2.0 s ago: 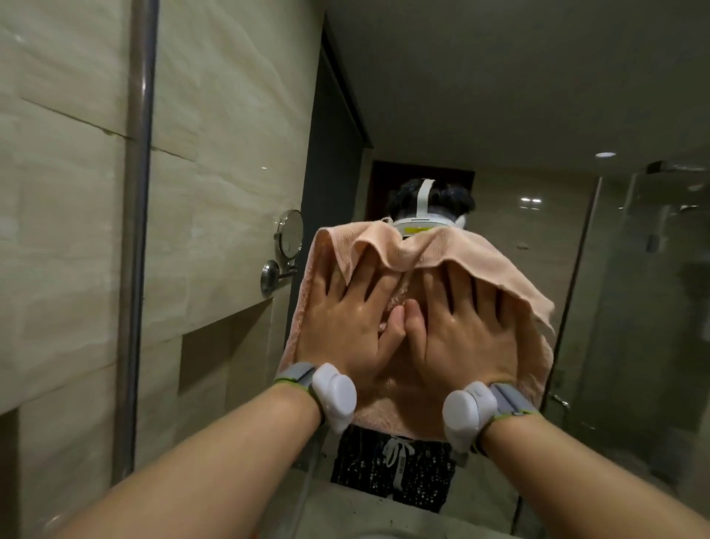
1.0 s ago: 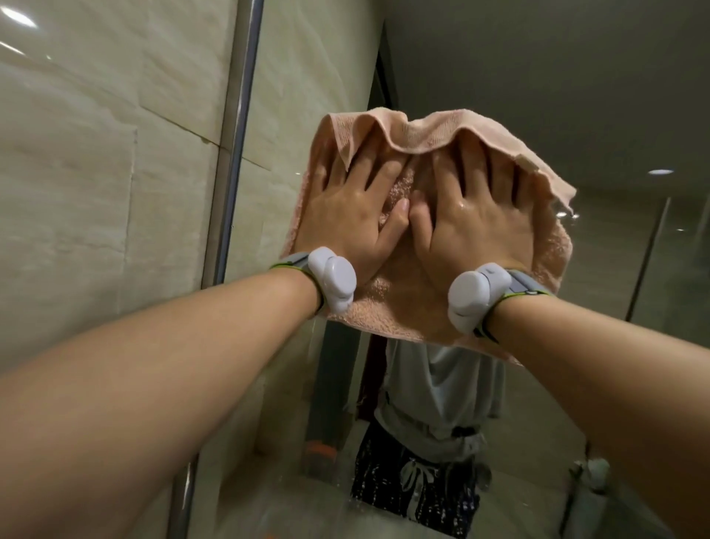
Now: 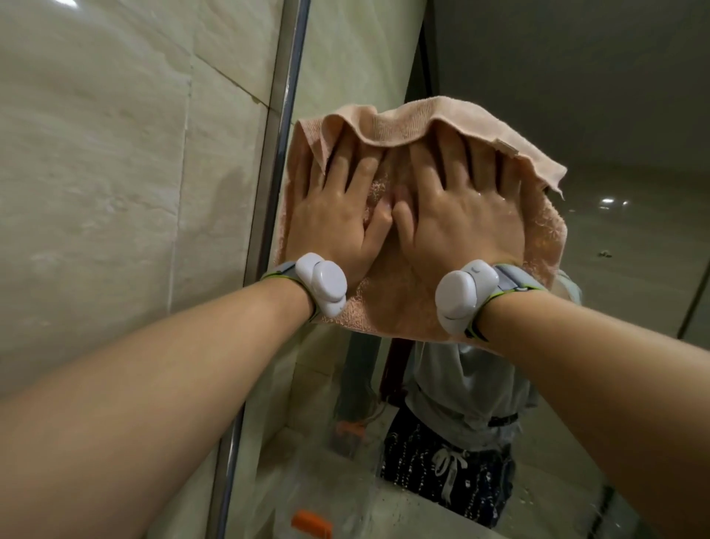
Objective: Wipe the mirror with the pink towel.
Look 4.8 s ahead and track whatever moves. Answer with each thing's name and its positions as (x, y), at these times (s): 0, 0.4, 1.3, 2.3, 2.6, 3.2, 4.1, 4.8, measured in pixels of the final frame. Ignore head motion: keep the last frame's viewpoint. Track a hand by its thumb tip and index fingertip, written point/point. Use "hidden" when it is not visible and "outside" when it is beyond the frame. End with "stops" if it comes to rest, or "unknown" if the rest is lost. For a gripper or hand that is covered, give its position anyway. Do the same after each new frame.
pink towel: (413, 211) (376, 261) (421, 267) (470, 255) (462, 285) (481, 377) (624, 293) (616, 347)
left hand: (385, 195)/(371, 150) (350, 255)/(336, 211) (405, 252)/(386, 204) (454, 237)/(432, 189) (453, 267)/(434, 214) (467, 360)/(450, 304) (612, 284)/(600, 225) (604, 340)/(585, 287)
right hand: (402, 195)/(423, 137) (367, 251)/(381, 201) (423, 259)/(438, 225) (470, 243)/(489, 205) (473, 277)/(490, 233) (490, 372)/(501, 331) (650, 285)/(678, 235) (642, 343)/(662, 295)

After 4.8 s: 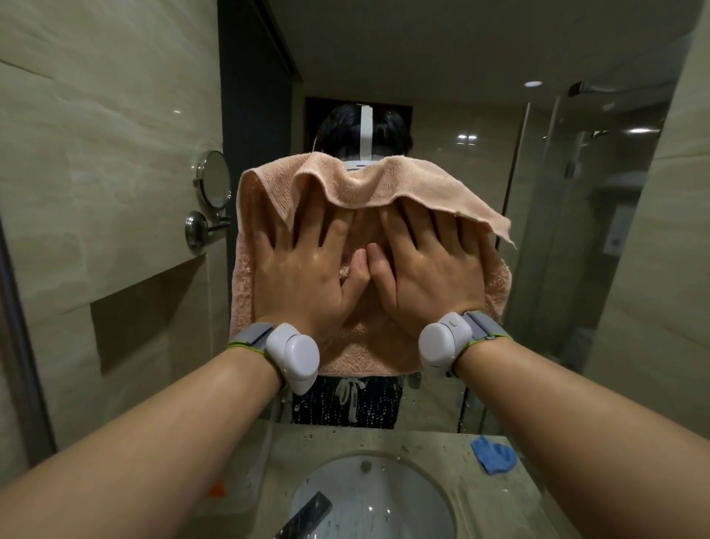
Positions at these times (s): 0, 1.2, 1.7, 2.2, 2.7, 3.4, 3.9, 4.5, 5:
pink towel: (366, 250) (467, 248) (469, 260) (471, 300) (492, 375) (590, 290) (589, 332) (594, 420) (699, 349)
left hand: (356, 246)/(341, 203) (464, 240)/(439, 185) (461, 260)/(449, 204) (462, 297)/(451, 246) (483, 383)/(474, 339) (584, 291)/(594, 237) (586, 332)/(584, 286) (592, 442)/(614, 388) (709, 360)/outside
right hand: (376, 241)/(391, 199) (483, 240)/(504, 196) (482, 254)/(503, 217) (481, 293)/(500, 256) (506, 374)/(519, 347) (597, 286)/(621, 259) (596, 329)/(619, 302) (598, 428)/(617, 401) outside

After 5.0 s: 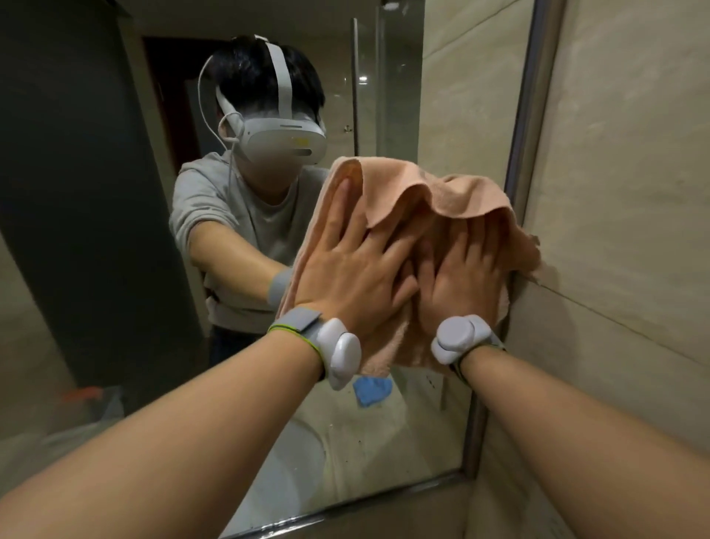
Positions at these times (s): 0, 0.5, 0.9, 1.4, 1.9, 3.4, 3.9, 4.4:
pink towel: (410, 250) (415, 268) (412, 297) (407, 348) (368, 412) (234, 392) (169, 420) (32, 377)
left hand: (410, 259)/(416, 210) (416, 271)/(422, 232) (416, 302)/(426, 269) (405, 359)/(412, 334) (355, 434)/(368, 409) (217, 420)/(204, 373) (139, 453)/(124, 395) (6, 436)/outside
right hand: (426, 238)/(466, 210) (434, 265)/(469, 234) (426, 303)/(463, 273) (422, 360)/(453, 339) (381, 443)/(414, 423) (209, 436)/(221, 390) (165, 453)/(197, 411) (12, 406)/(51, 340)

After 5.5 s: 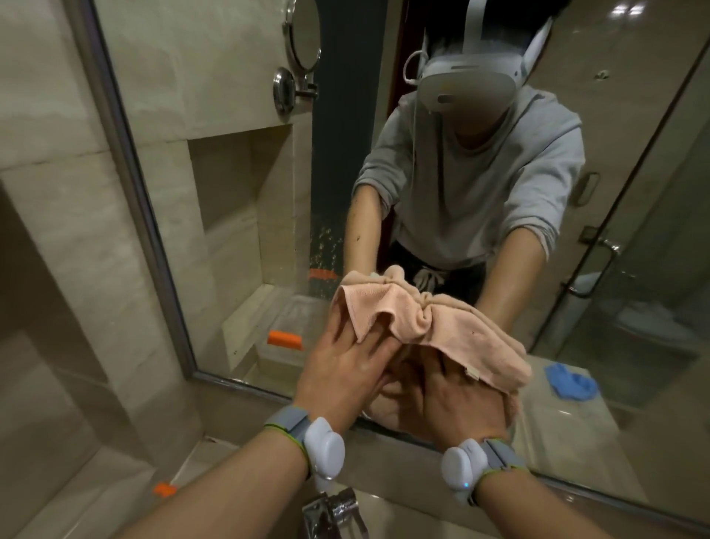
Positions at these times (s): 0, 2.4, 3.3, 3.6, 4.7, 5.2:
pink towel: (422, 339) (223, 233) (264, 345) (293, 357) (416, 271) (418, 356)
left hand: (390, 366)/(405, 312) (197, 284)/(178, 209) (245, 395)/(224, 330) (282, 396)/(255, 337) (402, 287)/(386, 230) (403, 381)/(396, 336)
right hand: (409, 379)/(420, 344) (200, 255)/(212, 208) (259, 388)/(259, 368) (298, 376)/(293, 364) (415, 281)/(433, 239) (419, 392)/(423, 356)

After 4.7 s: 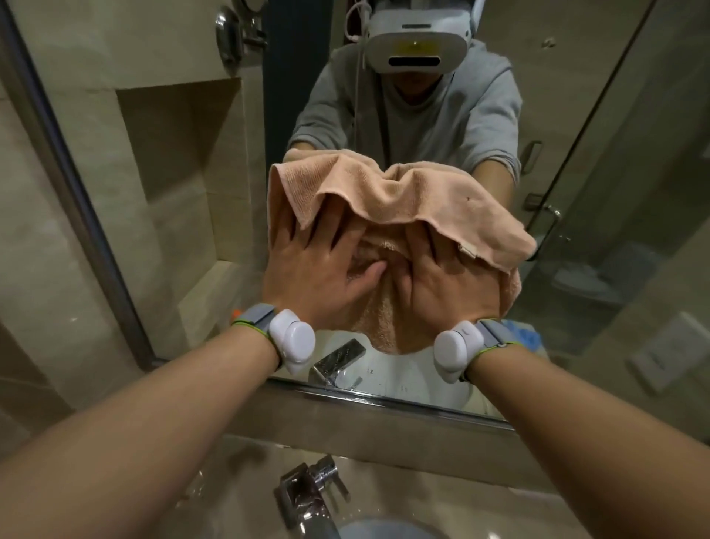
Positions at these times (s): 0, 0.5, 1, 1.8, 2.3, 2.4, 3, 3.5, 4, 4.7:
pink towel: (394, 239) (397, 328) (444, 366) (601, 304) (588, 360) (580, 379) outside outside (606, 409) (279, 349)
left hand: (380, 256)/(362, 197) (380, 349)/(372, 306) (397, 377)/(398, 332) (526, 312)/(523, 260) (509, 374)/(510, 326) (498, 394)/(507, 354) (621, 435)/(655, 401) (622, 430)/(644, 418) (509, 410)/(521, 398) (238, 359)/(259, 346)
right hand: (394, 250)/(411, 206) (396, 358)/(398, 324) (425, 384)/(426, 343) (537, 310)/(549, 274) (522, 377)/(528, 351) (518, 400)/(522, 379) (631, 436)/(659, 417) (640, 445)/(674, 434) (525, 445)/(543, 414) (292, 386)/(293, 350)

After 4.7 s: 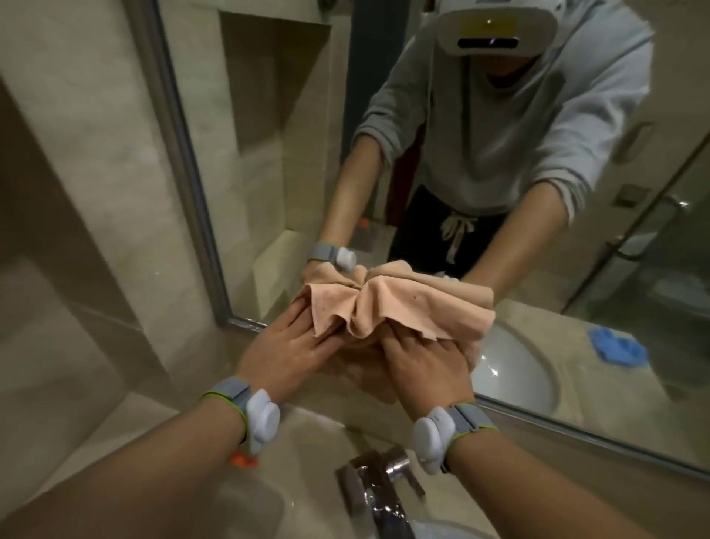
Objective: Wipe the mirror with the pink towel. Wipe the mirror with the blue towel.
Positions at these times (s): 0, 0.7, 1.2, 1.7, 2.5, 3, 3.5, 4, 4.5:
pink towel: (388, 317) (261, 279) (464, 479) hidden hidden hidden hidden hidden hidden
left hand: (321, 327)/(343, 316) (219, 324)/(241, 296) (392, 362)/(401, 359) outside outside outside outside (706, 351)/(699, 416) (439, 118)/(455, 174)
right hand: (379, 365)/(381, 325) (267, 322)/(256, 290) (457, 376)/(447, 353) outside outside outside outside outside/(696, 462) (481, 5)/(477, 7)

